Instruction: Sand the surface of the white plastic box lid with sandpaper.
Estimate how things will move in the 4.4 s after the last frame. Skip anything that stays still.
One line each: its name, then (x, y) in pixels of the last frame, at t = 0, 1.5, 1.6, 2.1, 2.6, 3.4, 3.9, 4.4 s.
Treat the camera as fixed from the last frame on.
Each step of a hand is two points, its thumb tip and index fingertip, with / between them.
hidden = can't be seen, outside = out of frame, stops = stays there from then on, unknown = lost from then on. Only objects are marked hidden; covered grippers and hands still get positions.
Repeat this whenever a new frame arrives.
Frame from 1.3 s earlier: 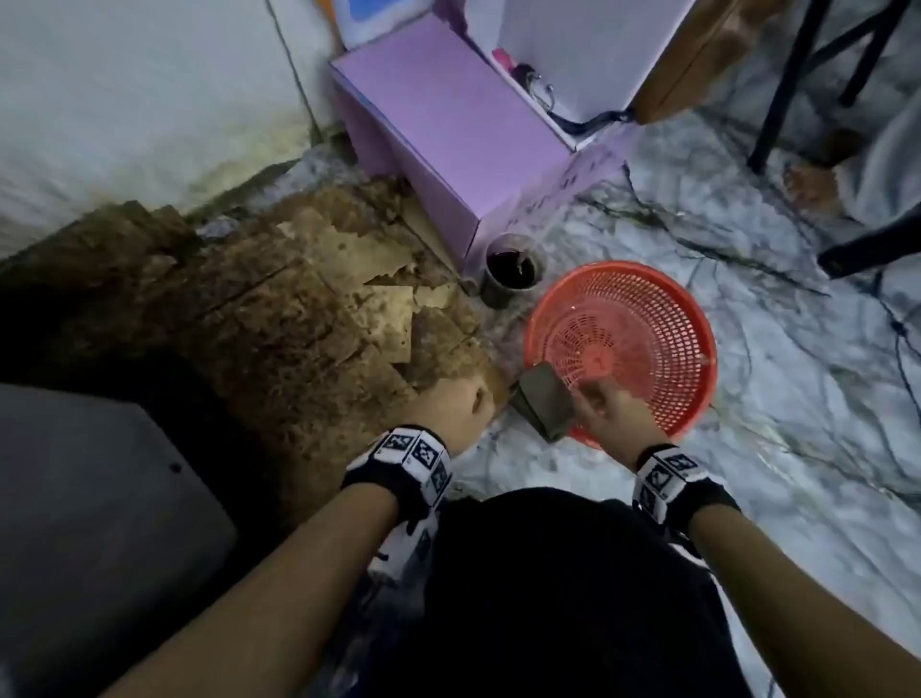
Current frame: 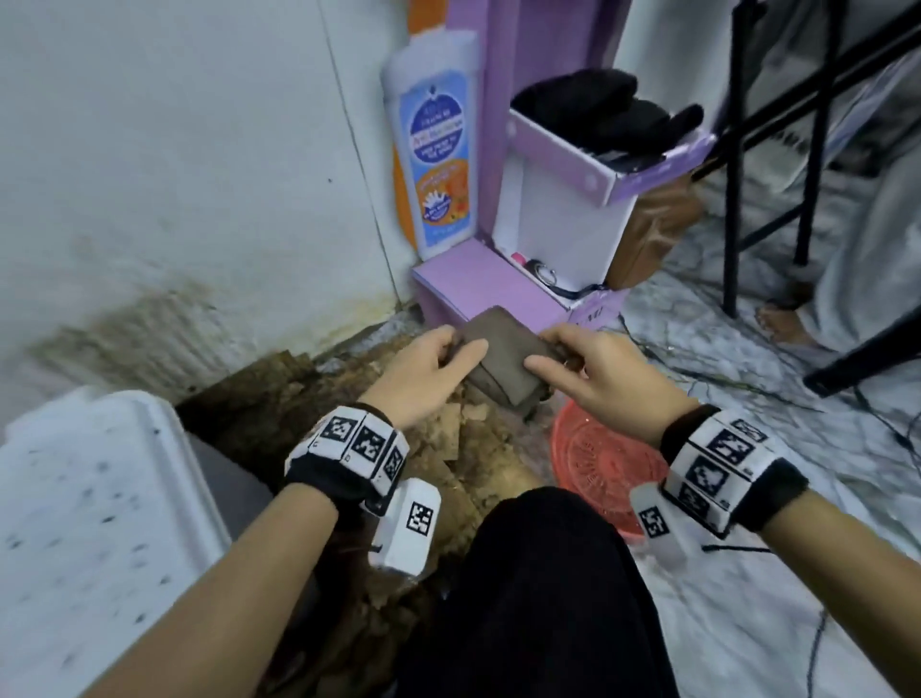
folded gray sandpaper: (504, 357) (79, 649) (90, 648) (57, 674) (74, 634) (86, 619) (91, 653) (87, 571)
left hand: (490, 336)/(479, 345) (39, 613)/(10, 620) (62, 606)/(35, 612) outside outside outside outside outside
right hand: (532, 359)/(538, 362) (98, 650)/(131, 589) (103, 653)/(139, 594) outside/(53, 575) (73, 647)/(71, 553) (89, 631)/(87, 539) (100, 681)/(105, 581) (86, 583)/(87, 497)

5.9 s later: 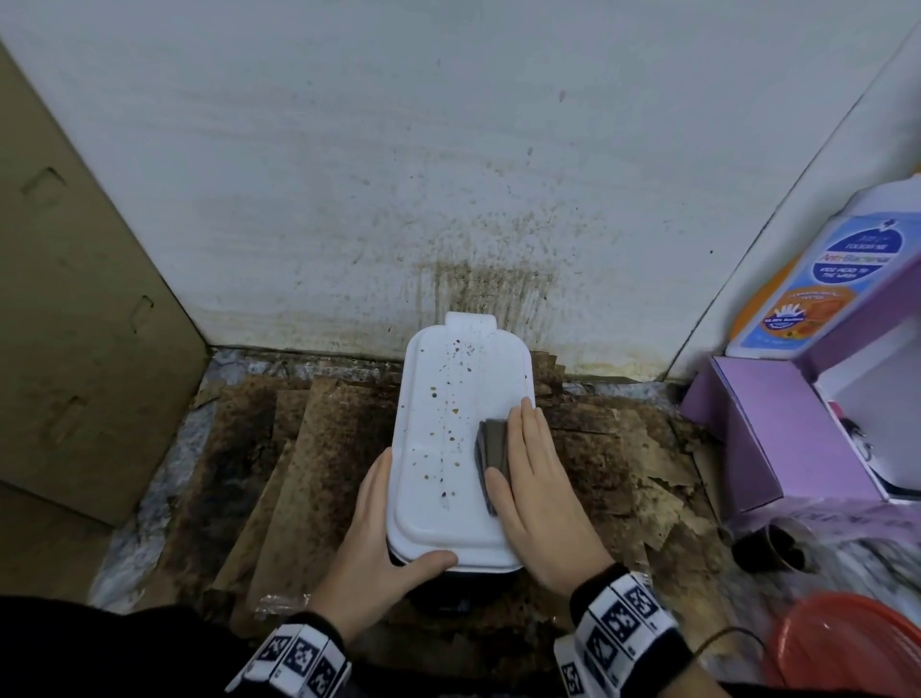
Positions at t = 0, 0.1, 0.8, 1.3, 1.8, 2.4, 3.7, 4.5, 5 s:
folded gray sandpaper: (494, 458) (492, 448) (502, 431) (499, 394) (501, 432) (496, 385) (412, 492) (401, 480) (406, 421)
left hand: (454, 553)/(394, 445) (454, 553)/(392, 445) (454, 552)/(394, 444) (452, 553)/(390, 445) (453, 552)/(390, 444) (453, 551)/(387, 444) (451, 557)/(379, 448) stops
right hand: (490, 469)/(516, 408) (488, 456)/(517, 397) (497, 445)/(528, 385) (495, 402)/(522, 350) (493, 443)/(527, 383) (492, 392)/(517, 345) (411, 521)/(418, 455) (399, 507)/(411, 444) (401, 442)/(426, 397)

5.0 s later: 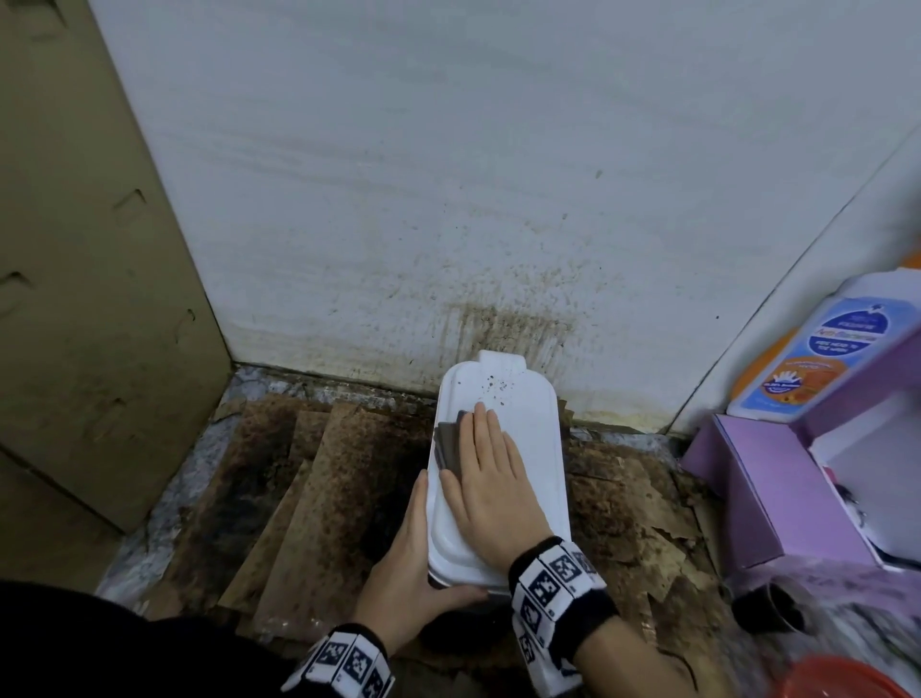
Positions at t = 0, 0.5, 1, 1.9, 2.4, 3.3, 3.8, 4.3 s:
folded gray sandpaper: (450, 446) (485, 394) (495, 385) (462, 401) (448, 418) (519, 392) (485, 484) (465, 461)
right hand: (448, 464)/(466, 426) (490, 419)/(491, 377) (500, 410)/(503, 372) (471, 434)/(463, 390) (464, 441)/(453, 397) (517, 416)/(526, 377) (487, 533)/(487, 485) (462, 506)/(468, 455)

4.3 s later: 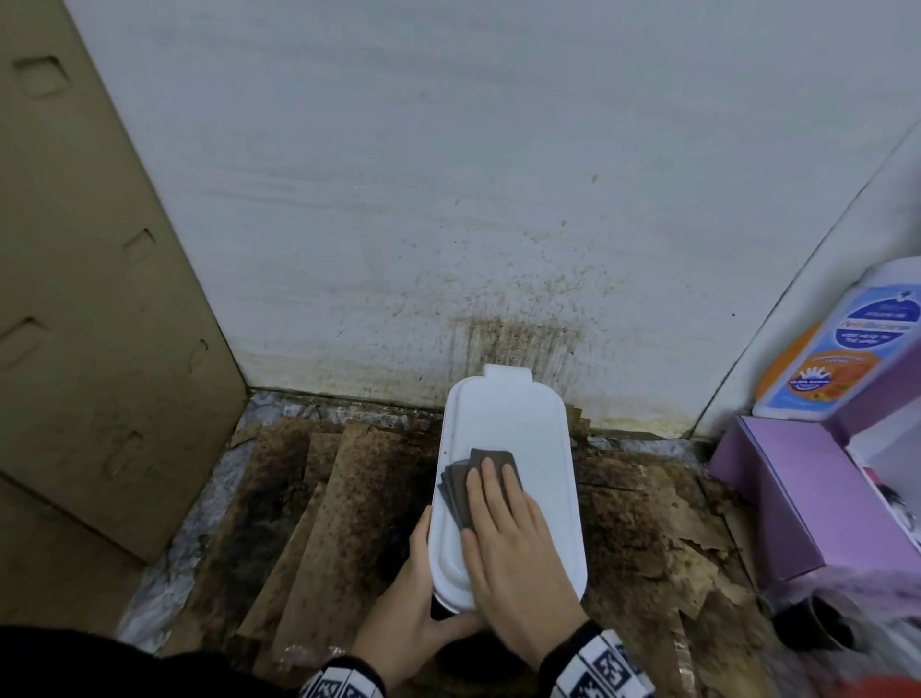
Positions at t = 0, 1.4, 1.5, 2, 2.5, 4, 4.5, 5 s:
folded gray sandpaper: (469, 482) (475, 478) (476, 483) (465, 443) (480, 373) (474, 398) (481, 499) (521, 509)
left hand: (491, 611)/(436, 501) (496, 509)/(460, 460) (490, 506)/(457, 453) (468, 462)/(446, 422) (478, 382)/(482, 387) (472, 406)/(469, 386) (494, 537)/(461, 464) (552, 562)/(537, 488)
right hand: (467, 530)/(473, 476) (561, 533)/(583, 493) (559, 532)/(583, 491) (563, 525)/(587, 487) (561, 518)/(587, 482) (560, 524)/(585, 486) (559, 527)/(582, 487) (580, 524)/(582, 489)

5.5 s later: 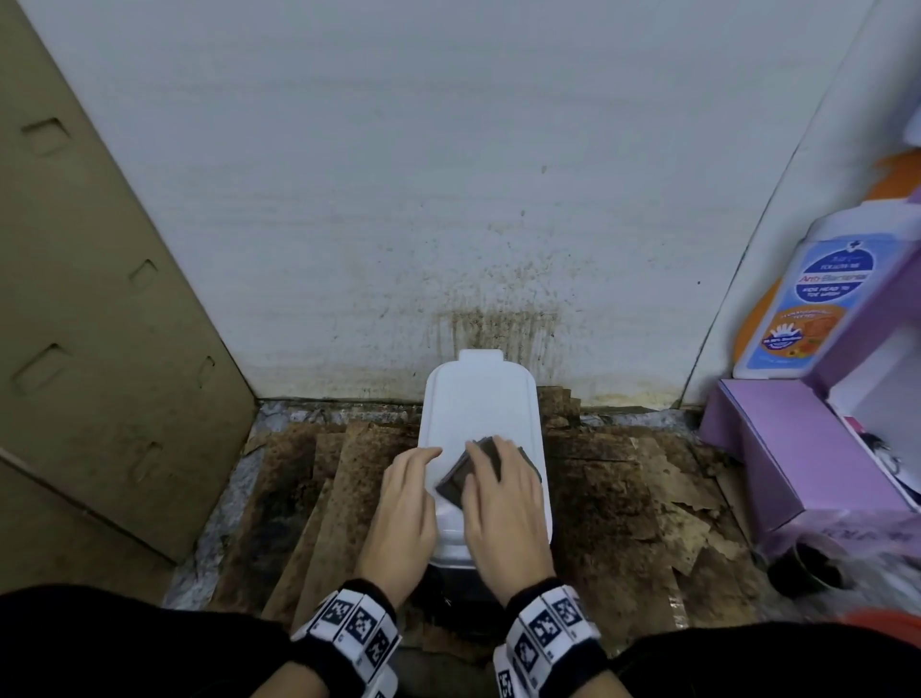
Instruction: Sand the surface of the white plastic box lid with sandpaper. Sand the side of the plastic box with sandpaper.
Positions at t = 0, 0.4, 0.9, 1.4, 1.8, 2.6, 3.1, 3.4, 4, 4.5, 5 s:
folded gray sandpaper: (479, 469) (504, 480) (526, 474) (506, 471) (487, 475) (452, 375) (442, 464) (437, 474) (436, 484) (479, 517) (430, 500)
plastic bin with white lid: (481, 471) (481, 471) (481, 471) (450, 470) (429, 467) (411, 466) (415, 465) (412, 465) (411, 468) (406, 466) (402, 468)
left hand: (421, 492)/(444, 452) (433, 500)/(443, 469) (432, 505)/(438, 470) (404, 484)/(408, 477) (435, 459)/(418, 425) (418, 445)/(408, 406) (415, 446)/(405, 409) (413, 448)/(397, 410) (397, 447)/(382, 412) (390, 449)/(374, 414) (381, 451)/(370, 416)
right hand: (472, 479)/(470, 446) (502, 501)/(504, 463) (539, 481)/(538, 452) (498, 477)/(509, 454) (482, 485)/(492, 458) (440, 376)/(464, 357) (431, 485)/(456, 445) (440, 488)/(449, 457) (436, 503)/(448, 468) (475, 525)/(492, 506) (433, 520)/(443, 478)

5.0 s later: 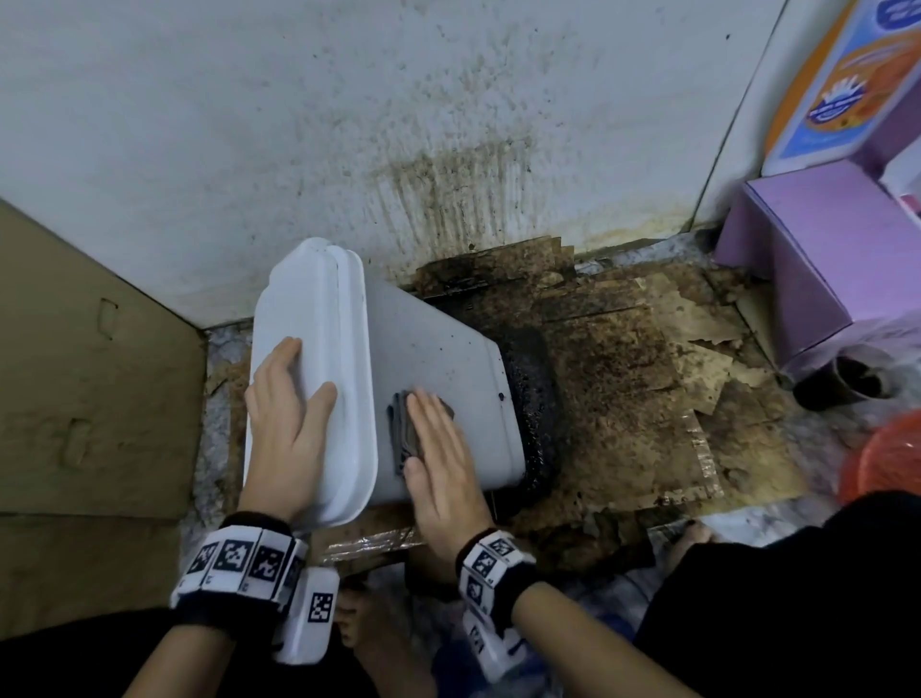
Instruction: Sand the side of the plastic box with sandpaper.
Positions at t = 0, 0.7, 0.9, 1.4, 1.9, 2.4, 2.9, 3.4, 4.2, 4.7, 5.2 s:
folded gray sandpaper: (409, 427) (464, 427) (435, 427) (480, 419) (436, 413) (430, 421) (453, 421) (458, 444) (498, 400) (400, 355) (474, 371)
left hand: (323, 388)/(299, 343) (318, 391)/(293, 345) (322, 389)/(296, 344) (340, 388)/(313, 341) (320, 389)/(297, 348) (316, 392)/(295, 349) (313, 392)/(290, 350) (326, 388)/(303, 347) (351, 380)/(322, 337) (341, 382)/(317, 339) (339, 382)/(313, 337)
right hand: (417, 451)/(419, 396) (459, 437)/(475, 406) (433, 443)/(442, 401) (480, 428)/(491, 413) (439, 419)/(451, 389) (440, 432)/(442, 391) (453, 429)/(468, 400) (464, 462)/(470, 422) (498, 406)/(509, 393) (407, 354)/(415, 319) (474, 368)/(486, 350)

